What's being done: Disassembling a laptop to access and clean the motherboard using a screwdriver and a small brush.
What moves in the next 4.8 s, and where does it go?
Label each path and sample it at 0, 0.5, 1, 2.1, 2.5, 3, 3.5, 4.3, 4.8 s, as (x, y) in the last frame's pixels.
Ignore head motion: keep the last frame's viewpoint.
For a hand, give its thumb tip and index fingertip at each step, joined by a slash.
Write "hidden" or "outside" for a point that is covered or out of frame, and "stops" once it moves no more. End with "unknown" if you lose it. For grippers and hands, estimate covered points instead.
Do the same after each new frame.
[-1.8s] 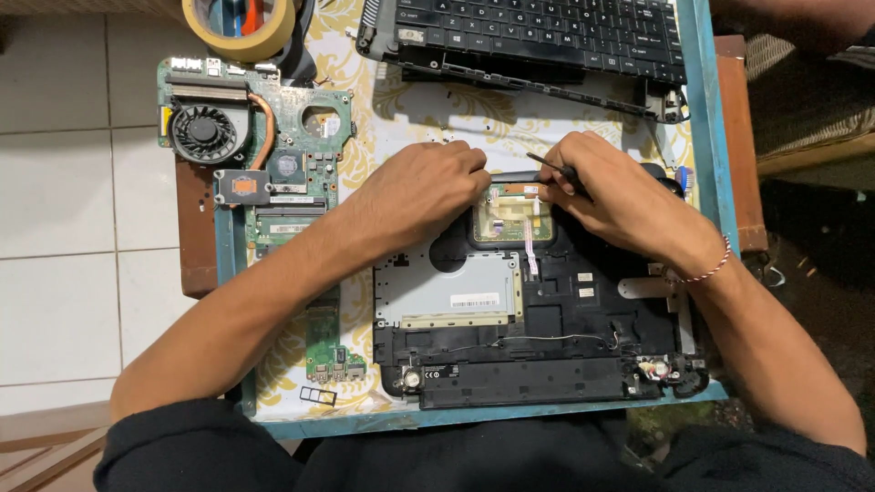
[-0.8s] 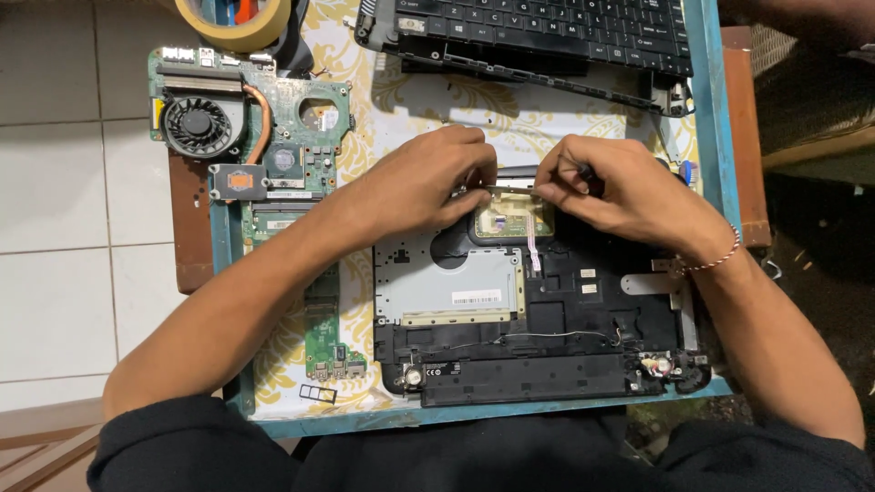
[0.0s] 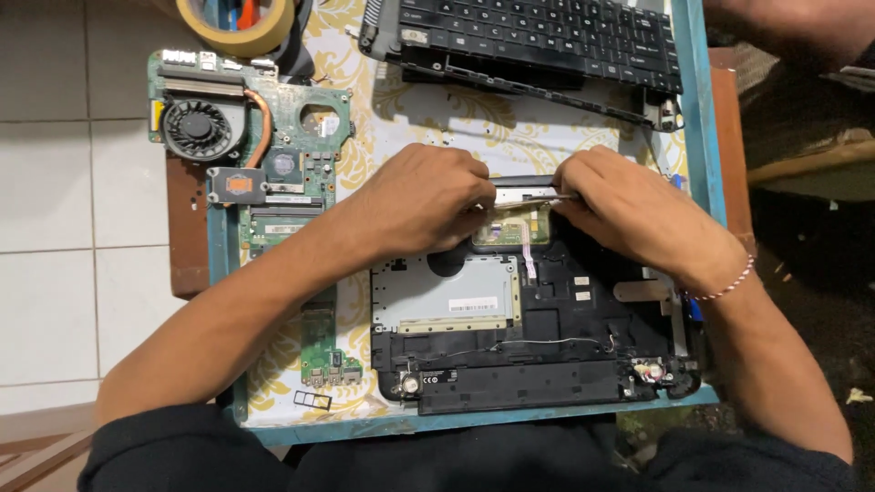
silver metal touchpad bracket: (522, 194) (514, 195) (515, 193) (500, 196) (495, 198) (495, 194) (495, 196) (494, 197) (500, 182)
red and black handled screwdriver: (563, 198) (549, 241) hidden hidden (624, 175) (625, 165) (616, 158) (614, 156) (623, 139)
orange touchpad button board: (520, 205) (509, 211) (510, 212) (517, 233) (510, 231) (511, 227) (511, 227) (512, 226) (521, 207)
left hand: (476, 214)/(467, 210) (467, 209)/(474, 207) (466, 205)/(476, 203) (450, 286)/(478, 248) (435, 337)/(458, 273) (427, 336)/(466, 275) (411, 330)/(465, 275) (420, 337)/(470, 274) (439, 322)/(472, 258)
right hand: (565, 213)/(572, 192) (555, 206)/(572, 213) (559, 199)/(591, 199) (556, 197)/(586, 195) (583, 187)/(594, 190) (588, 183)/(610, 193) (575, 182)/(599, 191) (563, 189)/(605, 180) (565, 163)/(601, 167)

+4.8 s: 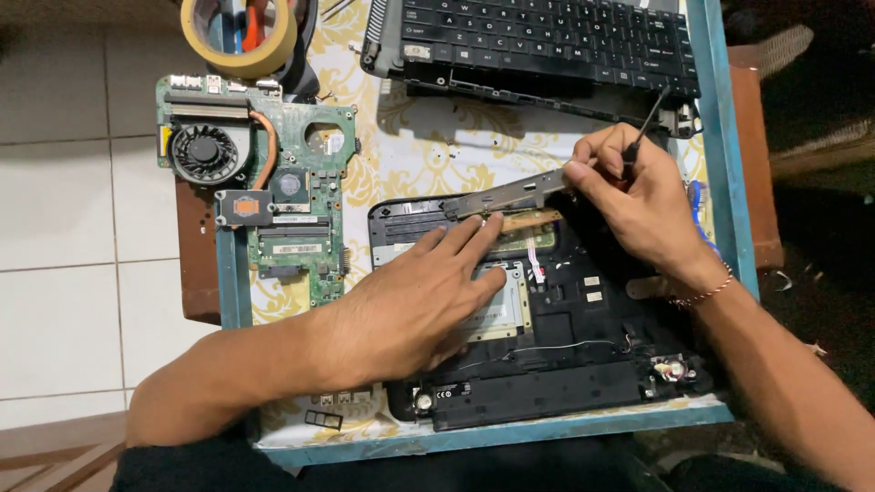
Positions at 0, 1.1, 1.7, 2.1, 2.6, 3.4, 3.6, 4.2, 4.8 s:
silver metal touchpad bracket: (506, 194) (546, 141) (531, 153) (536, 153) (541, 147) (538, 162) (535, 159) (534, 164) (515, 109)
red and black handled screwdriver: (633, 148) (705, 144) (684, 164) (690, 182) (717, 156) (701, 168) (699, 159) (689, 162) (595, 172)
orange touchpad button board: (528, 220) (531, 194) stops
left hand: (445, 338)/(478, 272) (486, 252)/(453, 206) (484, 148)/(491, 128) (494, 140)/(476, 145) (489, 150)/(478, 148) (489, 166)/(489, 145) (480, 154)/(487, 142) (490, 172)/(501, 155) (479, 131)/(483, 126)
right hand: (572, 173)/(611, 177) (622, 144)/(667, 168) (590, 160)/(647, 190) (588, 158)/(643, 203) (609, 149)/(660, 186) (608, 157)/(649, 190) (614, 153)/(648, 183) (604, 157)/(640, 171) (586, 159)/(586, 156)

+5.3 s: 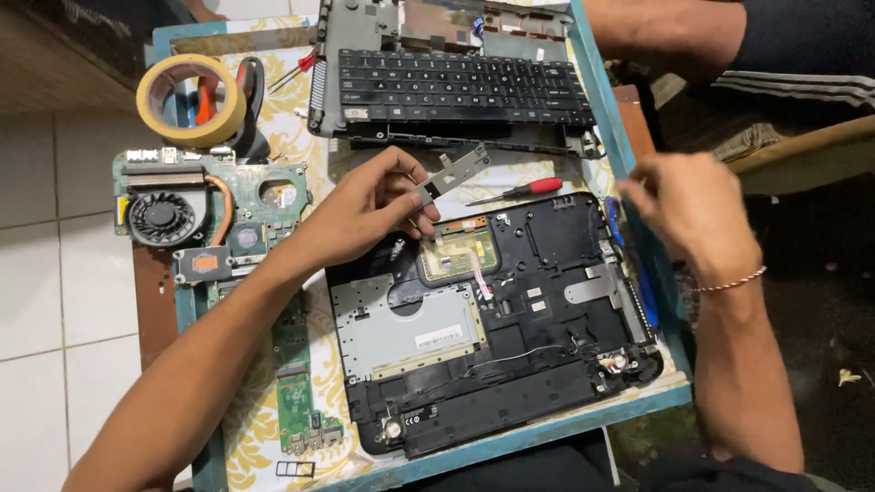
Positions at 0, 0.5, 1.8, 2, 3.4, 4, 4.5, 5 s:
blue toothbrush: (628, 260) (631, 231) (483, 203) (486, 188) (495, 183) (481, 196) (491, 180) (485, 199)
left hand: (418, 200)/(423, 186) (423, 206)/(436, 203) (413, 227)/(448, 165) (411, 227)/(448, 169) (412, 234)/(450, 169) (405, 232)/(442, 166) stops
right hand: (622, 191)/(637, 188) (619, 218)/(649, 226) (495, 207)/(505, 209) (501, 199)/(512, 202) (505, 190)/(521, 200) (491, 204)/(515, 215) (502, 189)/(525, 195) (491, 200)/(513, 207)

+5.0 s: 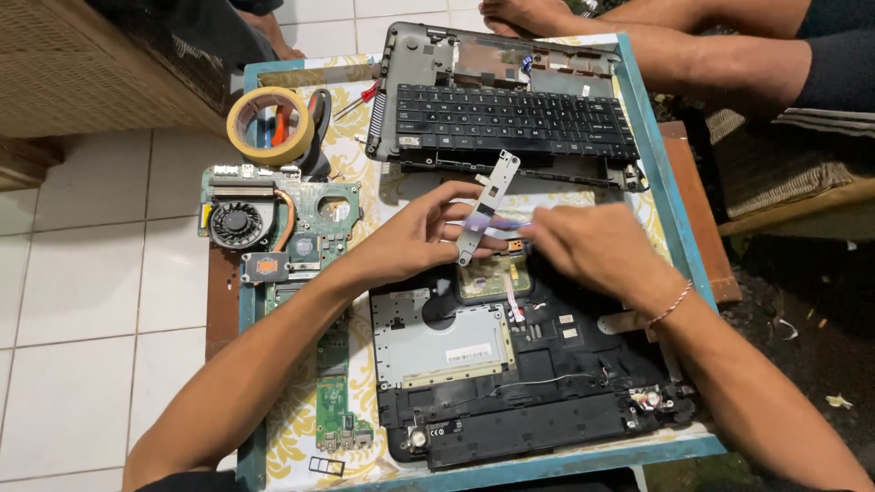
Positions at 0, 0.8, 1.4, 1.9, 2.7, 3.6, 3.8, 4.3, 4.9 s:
silver metal touchpad bracket: (487, 206) (488, 214) (490, 250) (481, 260) (474, 281) (468, 276) (469, 274) (486, 243) (475, 234)
blue toothbrush: (526, 227) (549, 194) (550, 213) (542, 226) (535, 227) (543, 212) (542, 209) (532, 213) (518, 234)
left hand: (447, 254)/(489, 195) (452, 254)/(493, 206) (471, 253)/(496, 252) (480, 235)/(487, 237) (482, 249)/(480, 254) (480, 241)/(475, 246) (478, 244)/(473, 249) (476, 246)/(479, 260) (475, 247)/(476, 247)
right hand: (532, 228)/(553, 236) (554, 203)/(576, 217) (527, 229)/(536, 243) (522, 235)/(533, 262) (516, 246)/(533, 271) (522, 242)/(534, 264) (518, 242)/(529, 263) (545, 214)/(559, 234) (524, 230)/(558, 235)

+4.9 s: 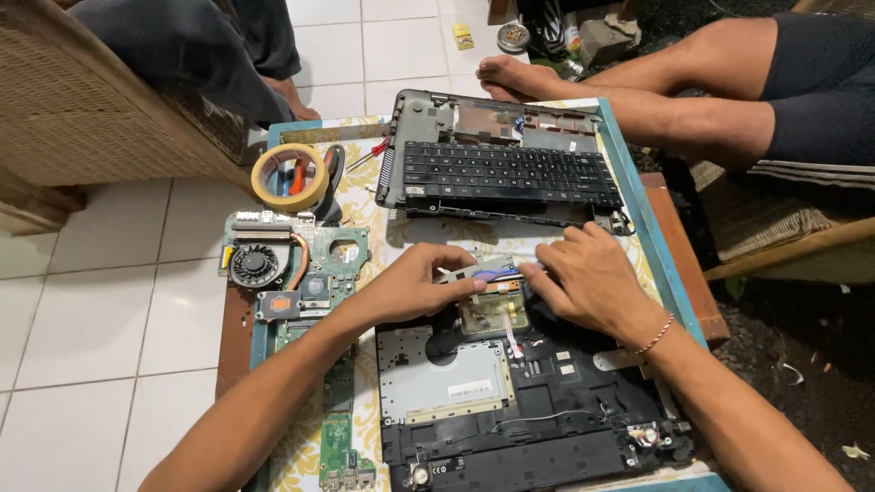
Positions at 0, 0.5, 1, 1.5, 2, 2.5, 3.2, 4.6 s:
silver metal touchpad bracket: (476, 272) (487, 261) (488, 265) (485, 270) (490, 262) (490, 261) (489, 266) (476, 272)
left hand: (476, 285)/(477, 284) (475, 263)/(478, 280) (472, 262)/(472, 289) (473, 262)/(469, 290) (477, 259)/(475, 286) (477, 258)/(478, 282) (480, 265)/(473, 285) (478, 277)/(473, 284)

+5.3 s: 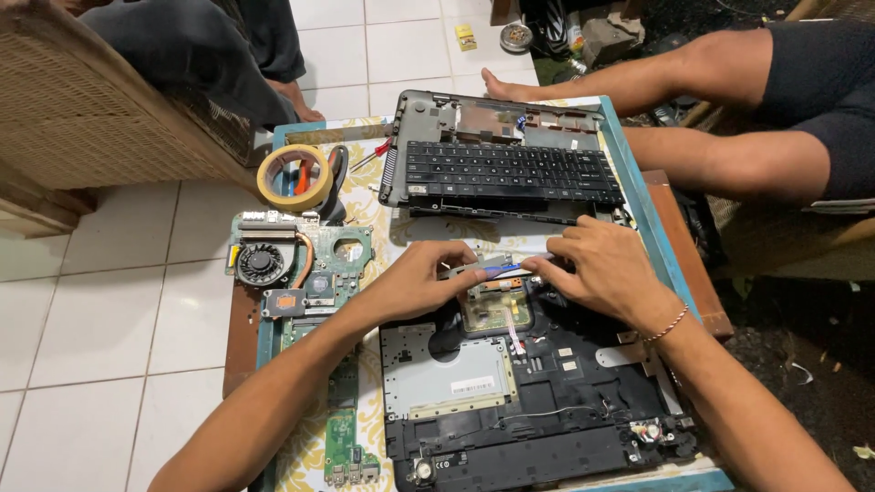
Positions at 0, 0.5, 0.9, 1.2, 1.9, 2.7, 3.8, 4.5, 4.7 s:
silver metal touchpad bracket: (481, 268) (475, 273) (473, 272) (473, 271) (473, 268) (473, 268) (478, 272) (475, 255) (467, 234)
blue toothbrush: (520, 268) (514, 268) (518, 266) (514, 267) (518, 264) (514, 266) (514, 270) (547, 229) (552, 223)
left hand: (477, 274)/(476, 282) (486, 284)/(474, 279) (485, 292)/(472, 277) (483, 297)/(472, 276) (481, 294)/(474, 271) (470, 288)/(471, 273) (477, 294)/(477, 275) (476, 272)/(474, 251) (471, 246)/(479, 249)
right hand: (530, 261)/(567, 267) (525, 267)/(555, 268) (527, 260)/(563, 265) (523, 265)/(557, 265) (527, 258)/(562, 261) (526, 263)/(557, 263) (518, 265)/(553, 259) (556, 231)/(570, 241) (556, 234)/(554, 228)

